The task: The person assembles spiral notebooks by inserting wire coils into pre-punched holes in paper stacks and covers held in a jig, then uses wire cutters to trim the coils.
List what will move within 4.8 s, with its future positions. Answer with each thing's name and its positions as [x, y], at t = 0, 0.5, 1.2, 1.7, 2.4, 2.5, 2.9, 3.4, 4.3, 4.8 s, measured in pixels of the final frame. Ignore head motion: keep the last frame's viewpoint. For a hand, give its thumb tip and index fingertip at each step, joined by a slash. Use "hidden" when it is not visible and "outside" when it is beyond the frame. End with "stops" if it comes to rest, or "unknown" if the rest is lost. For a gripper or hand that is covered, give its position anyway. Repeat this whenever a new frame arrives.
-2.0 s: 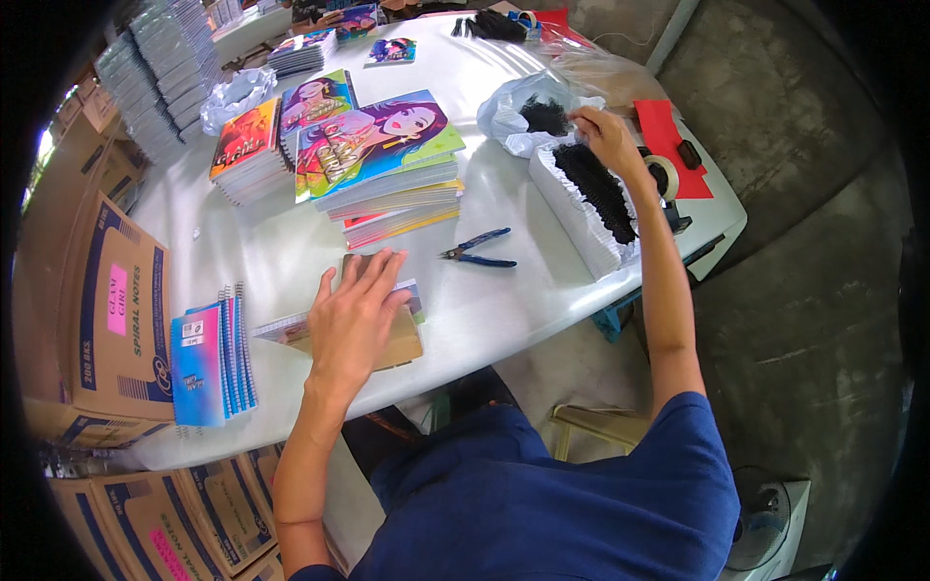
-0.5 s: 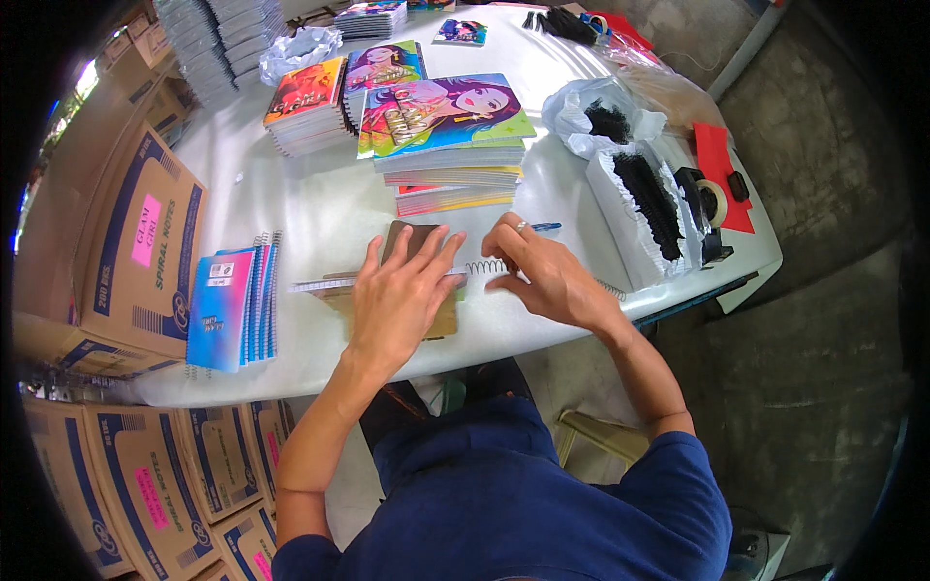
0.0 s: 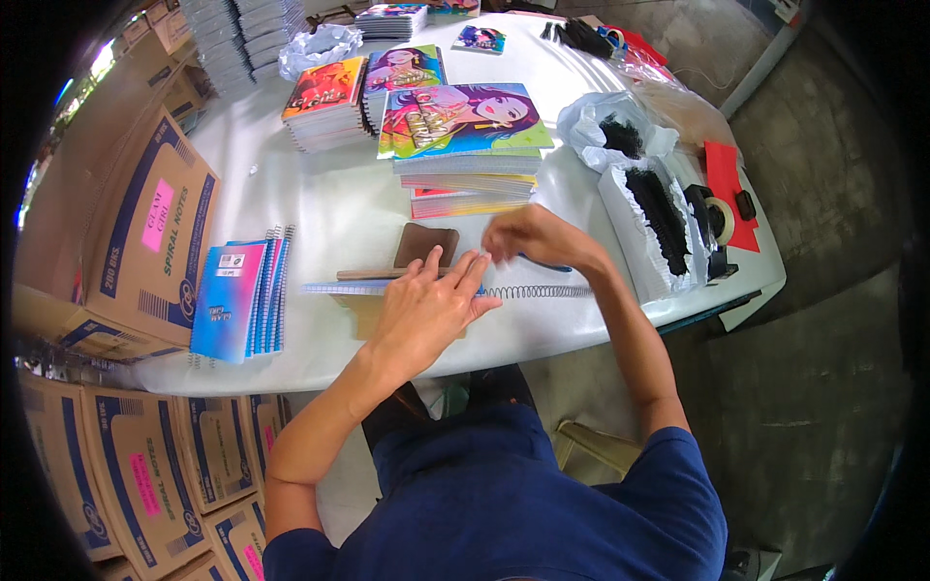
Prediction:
Glam Girl notebook with blue-pink back: [392, 290] [396, 282] [396, 276] [399, 276] [398, 275] [405, 277] [409, 272] [413, 271] [376, 259] [373, 261]
blue-handled wire cutters: [541, 261] [541, 261] hidden hidden hidden hidden hidden hidden [529, 264] [453, 329]
brown rubber pad: [427, 245] [496, 252] [466, 241] [448, 233] [401, 236] [398, 252] [380, 238] [364, 248] [431, 249] [431, 249]
black spiral wire coil: [541, 292] [526, 274] [497, 261] [485, 259] [451, 260] [442, 273] [419, 261] [411, 263] [430, 261] [428, 261]
left hand: [490, 305]/[491, 245] [462, 286]/[451, 201] [439, 282]/[421, 197] [425, 280]/[394, 188] [379, 279]/[321, 197] [374, 280]/[300, 206] [355, 273]/[299, 225] [349, 270]/[301, 228] [418, 316]/[402, 263] [396, 319]/[406, 260]
right hand: [493, 257]/[488, 253] [515, 255]/[484, 245] [511, 232]/[478, 231] [480, 234]/[461, 240] [434, 212]/[420, 232] [422, 226]/[413, 241] [404, 224]/[400, 240] [384, 237]/[385, 241] [522, 283]/[527, 258] [460, 345]/[454, 313]

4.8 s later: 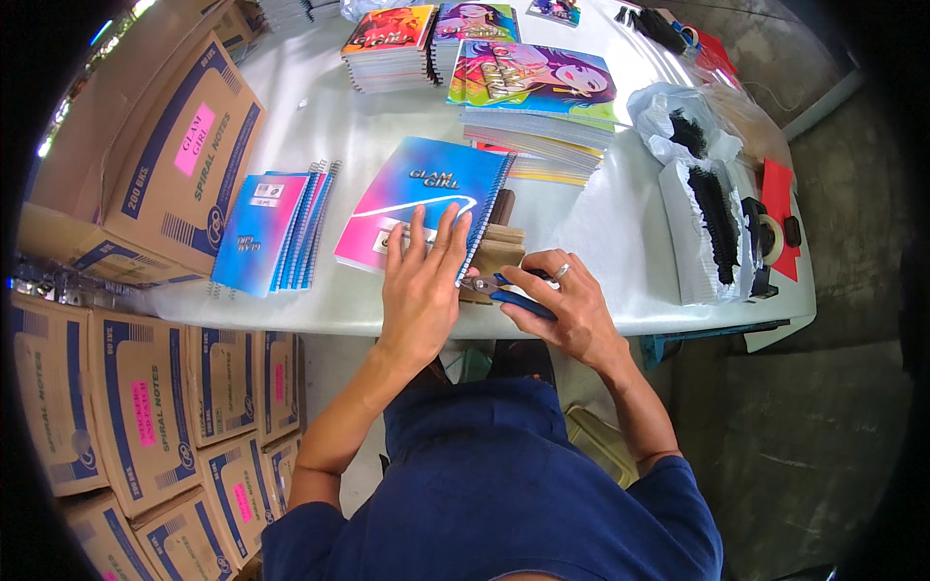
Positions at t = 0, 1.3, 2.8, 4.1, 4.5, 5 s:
Glam Girl notebook with blue-pink back: [424, 208] [254, 234] stops
Glam Girl notebook with blue-pink back: [533, 77] [565, 81] [452, 228] [451, 236] [448, 240] [449, 232]
blue-handled wire cutters: [504, 292] [614, 232] stops
brown rubber pad: [501, 208] [501, 208] [501, 208] [501, 208] [501, 208] [541, 218]
black spiral wire coil: [485, 216] [285, 235] stops
black spiral wire coil: hidden hidden [692, 179] [610, 250] [598, 277] [595, 245]
left hand: [440, 272]/[464, 211] [356, 193]/[331, 134] [328, 220]/[284, 183] [533, 248]/[551, 203] [555, 272]/[568, 215] [523, 249]/[528, 152]
right hand: [505, 309]/[506, 275] [616, 90]/[628, 99] [689, 182]/[698, 180] [567, 250]/[575, 237] [535, 216]/[526, 202] [575, 229]/[553, 218]

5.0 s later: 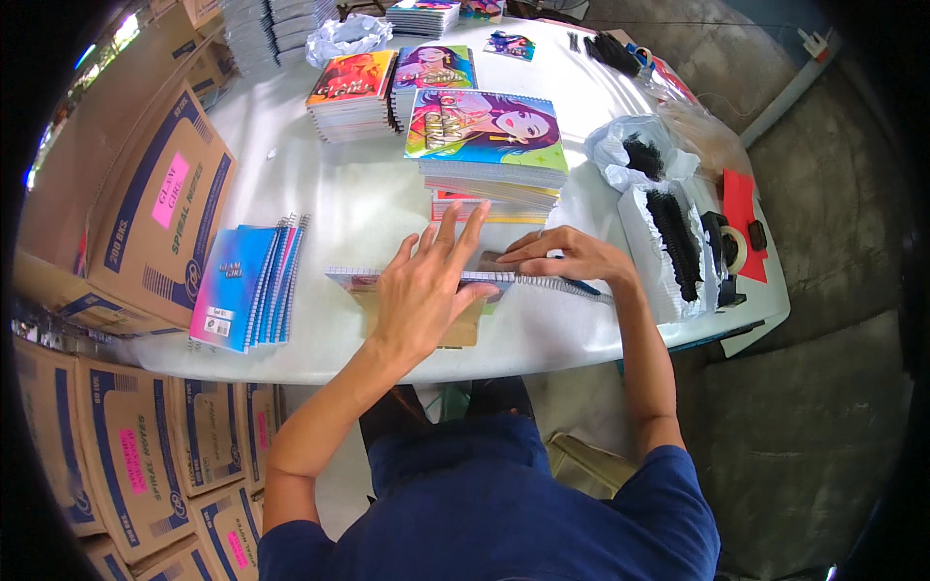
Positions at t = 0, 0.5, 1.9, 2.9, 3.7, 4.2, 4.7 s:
Glam Girl notebook with blue-pink back: [416, 282] [413, 283] [421, 279] [421, 273] [378, 261] [378, 264] [237, 229]
blue-handled wire cutters: [575, 282] [575, 282] [575, 282] [575, 282] [503, 325] [458, 336] [561, 255]
brown rubber pad: [501, 263] [480, 264] [417, 252] [405, 246] [440, 247] stops
black spiral wire coil: [555, 283] [531, 286] [468, 271] [429, 263] [431, 261] [433, 267] [240, 210]
left hand: [487, 294]/[484, 203] [461, 293]/[458, 204] [398, 281]/[351, 195] [369, 267]/[332, 212] [434, 315]/[418, 264] [425, 315]/[425, 265] [221, 261]/[204, 213]
right hand: [535, 270]/[515, 260] [538, 266]/[503, 260] [433, 253]/[437, 254] [419, 251]/[427, 249] [497, 334]/[494, 302] [458, 353]/[454, 328] [553, 263]/[555, 245]

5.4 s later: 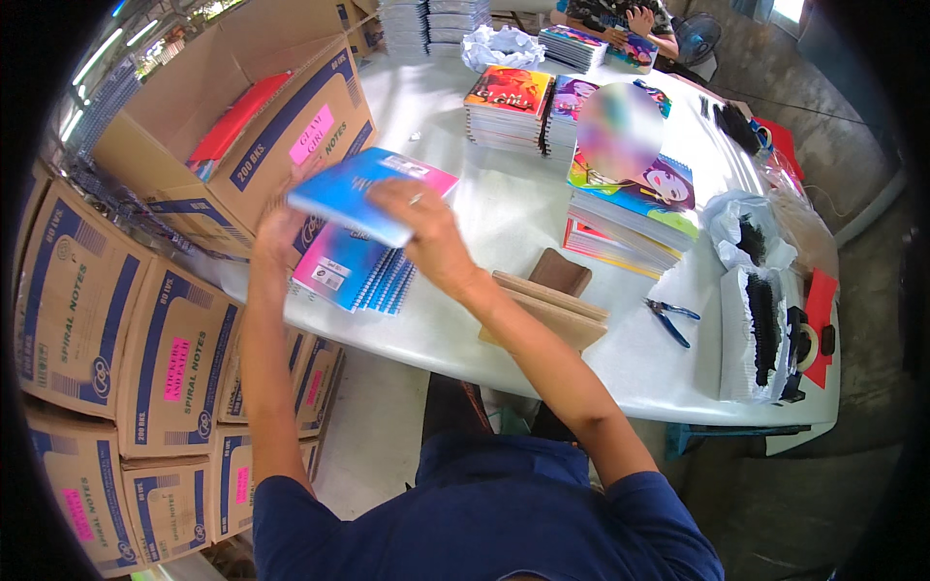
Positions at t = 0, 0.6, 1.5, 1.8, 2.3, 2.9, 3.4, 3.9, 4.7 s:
Glam Girl notebook with blue-pink back: [372, 193] [357, 246] stops
Glam Girl notebook with blue-pink back: [634, 171] [645, 180] [549, 300] [550, 296] [550, 296] [543, 298] [542, 304] stops
black spiral wire coil: [346, 221] [387, 259] stops
black spiral wire coil: hidden hidden hidden hidden [764, 282] [666, 320] [671, 335] [670, 348] [654, 352]
left hand: [310, 171]/[328, 163] [371, 232]/[381, 192] [503, 291]/[503, 238] [443, 273]/[426, 216] [472, 253]/[433, 192] [614, 318]/[631, 277] [607, 332]/[640, 299] [614, 336]/[644, 302] [618, 337]/[646, 295]
right hand: [396, 221]/[375, 196] [688, 197]/[704, 213] [608, 352]/[610, 318] [735, 276]/[735, 269] [768, 274]/[769, 274] [642, 319]/[644, 302] [638, 339]/[637, 323] [638, 352]/[646, 332] [644, 342]/[647, 335]

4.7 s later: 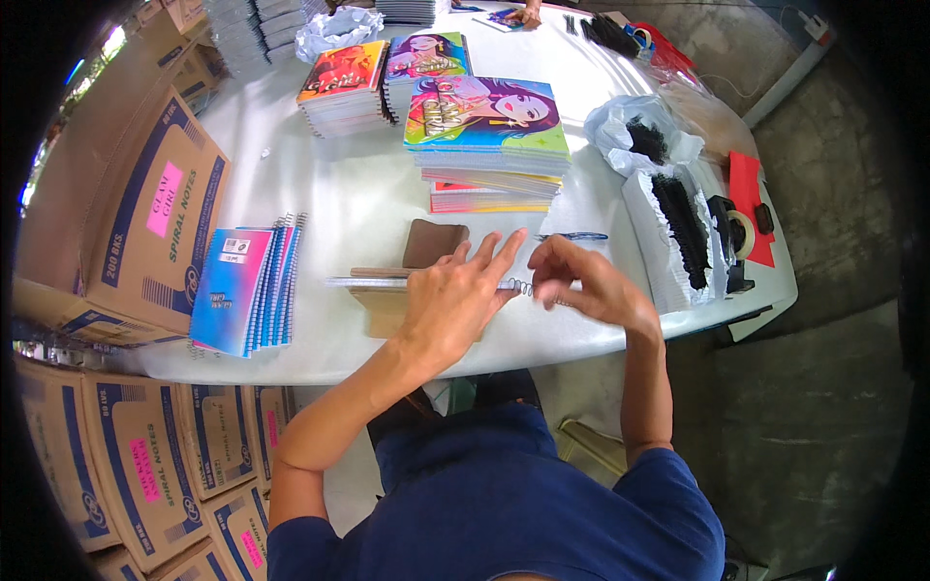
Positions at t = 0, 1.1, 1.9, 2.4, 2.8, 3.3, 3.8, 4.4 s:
Glam Girl notebook with blue-pink back: [416, 285] [424, 277] [425, 274] [427, 277] [428, 277] [425, 276] [423, 269] [433, 269]
brown rubber pad: [434, 244] [542, 241] [509, 251] [481, 247] [481, 229] [458, 230] [431, 229] [391, 227]
black spiral wire coil: [552, 295] [563, 284] [537, 277] [517, 272] [503, 262] [485, 265] [455, 260] [438, 258]
left hand: [508, 291]/[523, 237] [498, 287]/[490, 195] [472, 285]/[462, 193] [458, 282]/[441, 192] [441, 281]/[421, 190] [424, 277]/[395, 188] [390, 269]/[305, 202] [368, 265]/[296, 216]
right hand: [535, 288]/[538, 279] [588, 239]/[541, 234] [555, 250]/[509, 244] [530, 245]/[496, 250] [504, 223]/[490, 237] [509, 205]/[466, 219] [456, 228]/[439, 234] [406, 208]/[409, 232]

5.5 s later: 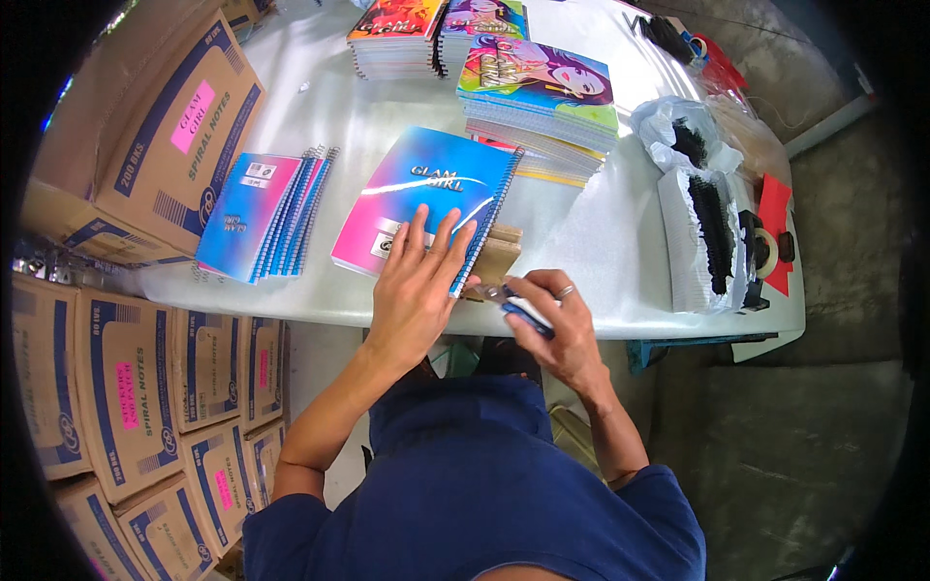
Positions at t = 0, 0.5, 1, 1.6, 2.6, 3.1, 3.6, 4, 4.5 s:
Glam Girl notebook with blue-pink back: [426, 208] [423, 211] [267, 155] [242, 207] stops
Glam Girl notebook with colorful cover: [538, 78] [538, 78] [538, 78] [560, 84] [454, 222] [448, 219] stops
blue-handled wire cutters: [516, 305] [497, 307] [596, 215] [615, 232] stops
black spiral wire coil: [488, 221] [486, 223] [265, 151] [273, 208] stops
black spiral wire coil: hidden hidden hidden hidden hidden hidden [701, 178] [644, 182] [597, 235]
left hand: [462, 278]/[470, 219] [438, 274]/[473, 222] [235, 217]/[231, 157] [355, 184]/[346, 127] [394, 216]/[388, 164] [326, 220]/[289, 186] [300, 216]/[261, 173] [529, 232]/[543, 154] [527, 238]/[549, 204]
right hand: [508, 321]/[511, 283] [494, 315]/[495, 286] [593, 218]/[598, 209] [623, 109]/[632, 121] [528, 273]/[524, 249] [682, 187]/[693, 191] [698, 173]/[703, 176] [637, 185]/[632, 165] [571, 229]/[568, 209]

